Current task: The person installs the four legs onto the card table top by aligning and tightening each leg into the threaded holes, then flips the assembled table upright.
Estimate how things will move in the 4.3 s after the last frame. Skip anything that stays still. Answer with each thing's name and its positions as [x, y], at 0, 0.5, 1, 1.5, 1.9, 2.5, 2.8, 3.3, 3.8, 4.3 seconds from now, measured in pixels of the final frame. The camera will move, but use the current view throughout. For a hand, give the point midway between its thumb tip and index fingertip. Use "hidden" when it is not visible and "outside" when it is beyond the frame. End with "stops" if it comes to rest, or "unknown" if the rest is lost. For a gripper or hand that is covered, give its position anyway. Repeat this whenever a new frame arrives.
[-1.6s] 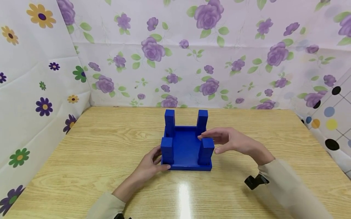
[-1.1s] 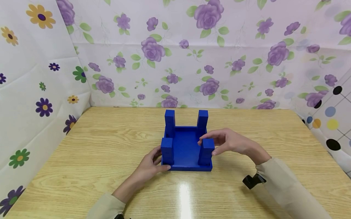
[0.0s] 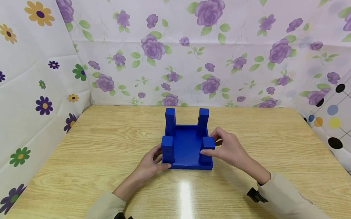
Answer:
right hand: [203, 146] [199, 144] [203, 142] [203, 143] [203, 143] [202, 143] [202, 143] [206, 149] [200, 157] [200, 152]

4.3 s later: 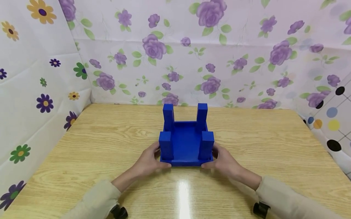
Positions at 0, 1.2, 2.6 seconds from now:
blue miniature table top with attached legs: [186, 144] [190, 134] [190, 134]
blue square table leg: [206, 145] [207, 107] [207, 106]
left hand: [168, 151] [166, 123] [167, 130]
right hand: [199, 152] [209, 126] [208, 130]

